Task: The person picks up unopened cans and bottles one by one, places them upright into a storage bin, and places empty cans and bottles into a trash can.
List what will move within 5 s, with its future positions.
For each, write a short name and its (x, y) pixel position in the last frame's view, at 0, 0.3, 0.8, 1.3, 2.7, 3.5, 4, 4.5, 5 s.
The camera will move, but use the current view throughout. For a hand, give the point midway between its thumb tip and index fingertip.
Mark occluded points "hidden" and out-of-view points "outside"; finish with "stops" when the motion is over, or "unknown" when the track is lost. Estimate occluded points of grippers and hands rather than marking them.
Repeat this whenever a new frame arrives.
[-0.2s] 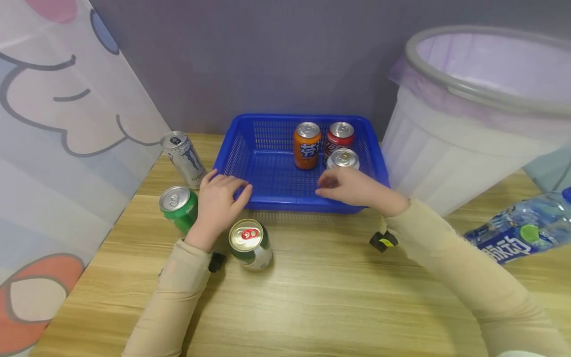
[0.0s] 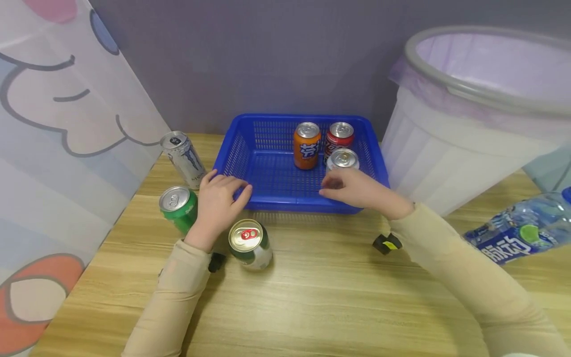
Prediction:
left hand: (244, 186) (244, 186) (244, 186) (244, 186) (244, 186) (244, 187) (243, 189) (239, 192) (230, 187)
right hand: (322, 193) (332, 194) (345, 202) (344, 205) stops

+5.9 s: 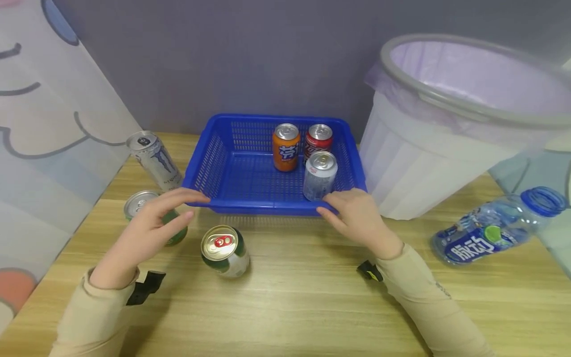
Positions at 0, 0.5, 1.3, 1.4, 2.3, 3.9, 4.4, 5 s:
left hand: (196, 209) (195, 216) (212, 240) (213, 241) (222, 250) (225, 258) stops

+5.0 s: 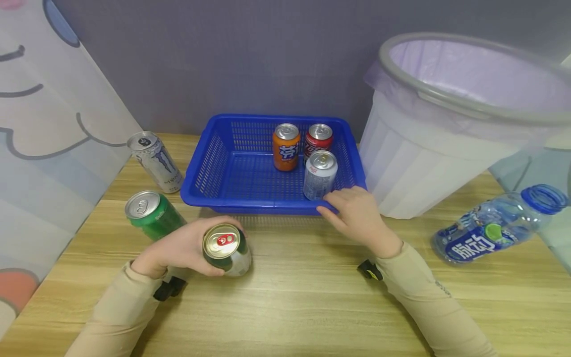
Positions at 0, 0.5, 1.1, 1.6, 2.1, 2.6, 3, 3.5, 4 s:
dark green and white can with gold top: (227, 250) (229, 251) (228, 250) (227, 250) (225, 241) (228, 240) (232, 239) (242, 225) (252, 212)
left hand: (229, 256) (231, 260) (230, 257) (229, 255) (227, 241) (229, 239) (235, 239) (246, 224) (254, 208)

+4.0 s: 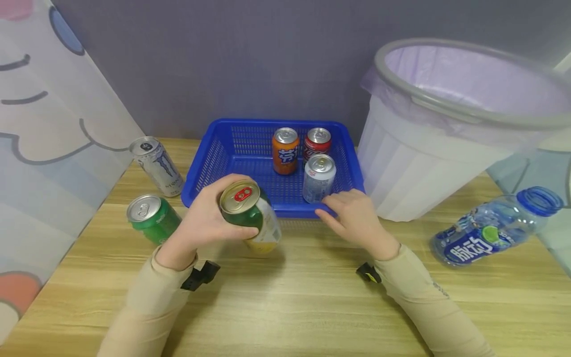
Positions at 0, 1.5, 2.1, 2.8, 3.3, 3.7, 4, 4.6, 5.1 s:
dark green and white can with gold top: (251, 214) (249, 179) (258, 172) (273, 176) (277, 178) (280, 182) (280, 182) (284, 181) (286, 178)
left hand: (253, 210) (234, 165) (252, 158) (277, 170) (281, 176) (284, 183) (284, 183) (285, 180) (288, 174)

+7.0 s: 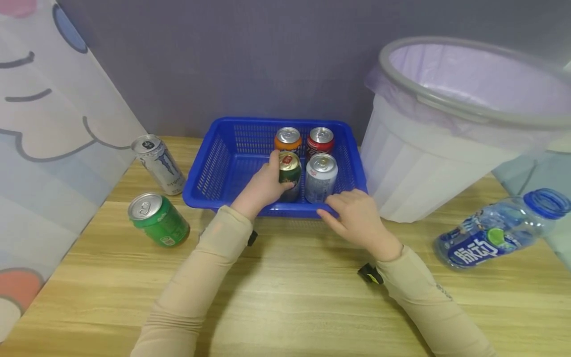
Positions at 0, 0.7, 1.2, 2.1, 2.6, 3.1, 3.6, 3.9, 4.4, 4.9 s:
left hand: (286, 166) (284, 166) (275, 146) (274, 173) (267, 197) (267, 206) (251, 206) (232, 197) (208, 189) (184, 191)

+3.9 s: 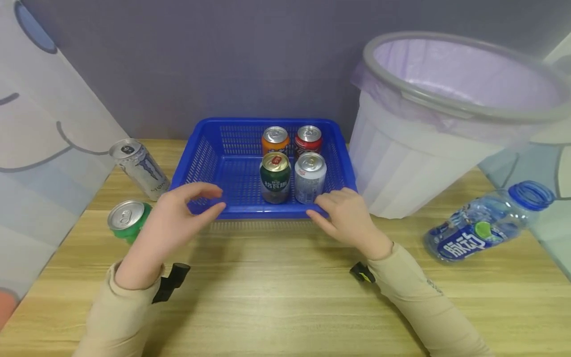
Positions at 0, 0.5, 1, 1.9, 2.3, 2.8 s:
left hand: (219, 201) (193, 193) (168, 197) (134, 191) (133, 198) (136, 214)

